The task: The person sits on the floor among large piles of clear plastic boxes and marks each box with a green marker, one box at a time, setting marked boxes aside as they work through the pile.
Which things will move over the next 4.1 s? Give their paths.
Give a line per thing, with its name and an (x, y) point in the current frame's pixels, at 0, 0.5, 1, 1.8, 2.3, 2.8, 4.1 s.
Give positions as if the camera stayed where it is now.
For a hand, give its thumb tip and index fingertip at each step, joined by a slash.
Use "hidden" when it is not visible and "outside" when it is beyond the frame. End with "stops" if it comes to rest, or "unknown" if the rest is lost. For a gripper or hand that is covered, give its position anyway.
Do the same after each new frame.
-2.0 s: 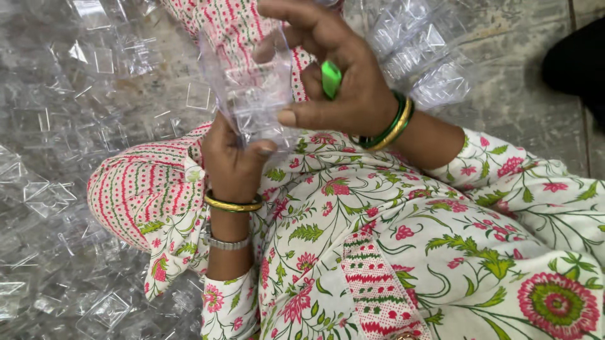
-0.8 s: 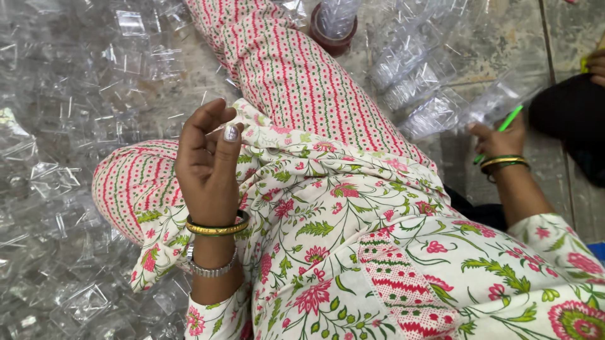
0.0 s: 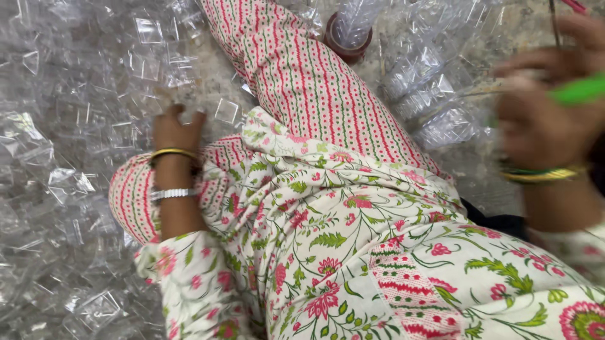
green marker: (577, 92) (192, 77) (193, 59) (192, 55) (193, 59) (206, 87) (184, 54)
stack of clear plastic boxes: hidden hidden (173, 70) (163, 96) (163, 99) (154, 107) (149, 105)
left hand: (207, 113)/(183, 105) (213, 138)/(204, 128) (197, 101)/(138, 71) (128, 105)/(159, 96) (141, 103)/(167, 100) (130, 112)/(154, 106) (112, 100)/(137, 96)
right hand: (500, 95)/(527, 45) (184, 89)/(180, 81) (188, 83)/(188, 74) (173, 62)/(183, 75) (171, 61)/(188, 67) (183, 93)/(215, 94) (166, 64)/(171, 44)

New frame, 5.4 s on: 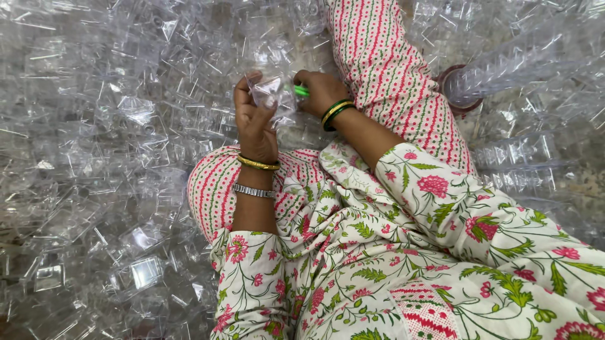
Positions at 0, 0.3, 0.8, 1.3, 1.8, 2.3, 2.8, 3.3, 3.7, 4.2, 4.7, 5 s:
green marker: (302, 91) (300, 56) (323, 71) (305, 67) (293, 89) (325, 36) (336, 37) (359, 30) (308, 103) (337, 35) (331, 49) (331, 50)
stack of clear plastic boxes: (268, 93) (276, 102) (281, 110) (249, 100) (254, 101) (277, 96) (271, 92) (276, 86) (272, 87) (280, 79) (290, 86) (289, 91)
left hand: (268, 103)/(257, 75) (245, 86)/(281, 88) (258, 88)/(282, 96) (213, 90)/(239, 86) (215, 92)/(222, 84) (242, 83)/(273, 87) (235, 84)/(264, 85) (251, 90)/(256, 79) (288, 99)/(255, 82) (281, 93)/(263, 74) (275, 88)/(277, 88) (272, 92)/(268, 84)
right hand: (296, 103)/(295, 79) (297, 55)/(302, 63) (299, 83)/(322, 83) (288, 89)/(294, 82) (292, 90)/(288, 76) (303, 44)/(300, 51) (317, 34)/(318, 28) (336, 20)/(323, 26) (303, 127)/(309, 102) (312, 39)/(310, 36) (315, 61)/(303, 47) (305, 63)/(304, 61)

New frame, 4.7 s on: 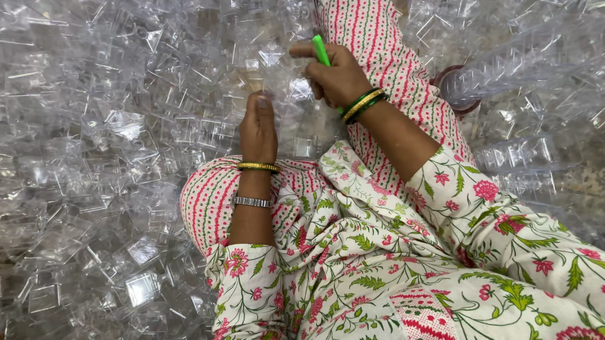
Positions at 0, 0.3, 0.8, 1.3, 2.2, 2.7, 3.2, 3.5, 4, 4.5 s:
green marker: (323, 55) (323, 57) (304, 82) (318, 80) (298, 76) (322, 72) (294, 96) (302, 80) (351, 38) (313, 59)
stack of clear plastic boxes: (282, 94) (281, 99) (284, 118) (280, 121) (271, 102) (257, 104) (256, 108) (256, 98) (277, 108) (276, 99)
left hand: (267, 98)/(269, 95) (263, 102)/(260, 92) (253, 104)/(292, 107) (248, 104)/(285, 106) (257, 100)/(250, 88) (239, 98)/(235, 87) (199, 113)/(220, 92) (213, 102)/(220, 93) (230, 102)/(265, 93) (223, 104)/(267, 90)
right hand: (307, 68)/(294, 54) (296, 71)/(295, 69) (302, 76)/(311, 85) (301, 84)/(315, 88) (295, 69)/(315, 82) (306, 59)/(308, 88) (301, 113)/(295, 86) (295, 83)/(300, 76) (326, 30)/(321, 37) (284, 110)/(289, 30)

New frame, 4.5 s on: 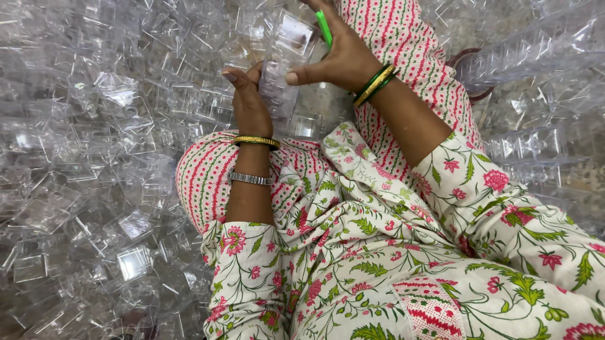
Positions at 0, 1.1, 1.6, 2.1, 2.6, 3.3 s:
green marker: (325, 28) (305, 68) (315, 59) (339, 26) (327, 24) hidden
stack of clear plastic boxes: (282, 71) (261, 82) (269, 74) (279, 83) (272, 71) (282, 68)
left hand: (225, 73)/(272, 62) (201, 77)/(228, 63) (233, 75)/(245, 54) (249, 66)/(260, 61) (248, 73)/(261, 67) (266, 75)/(265, 68)
right hand: (291, 84)/outside (296, 115)/(271, 46) (298, 101)/(281, 41) (304, 47)/(296, 42) (324, 19)/(313, 19) (311, 34)/(323, 39)

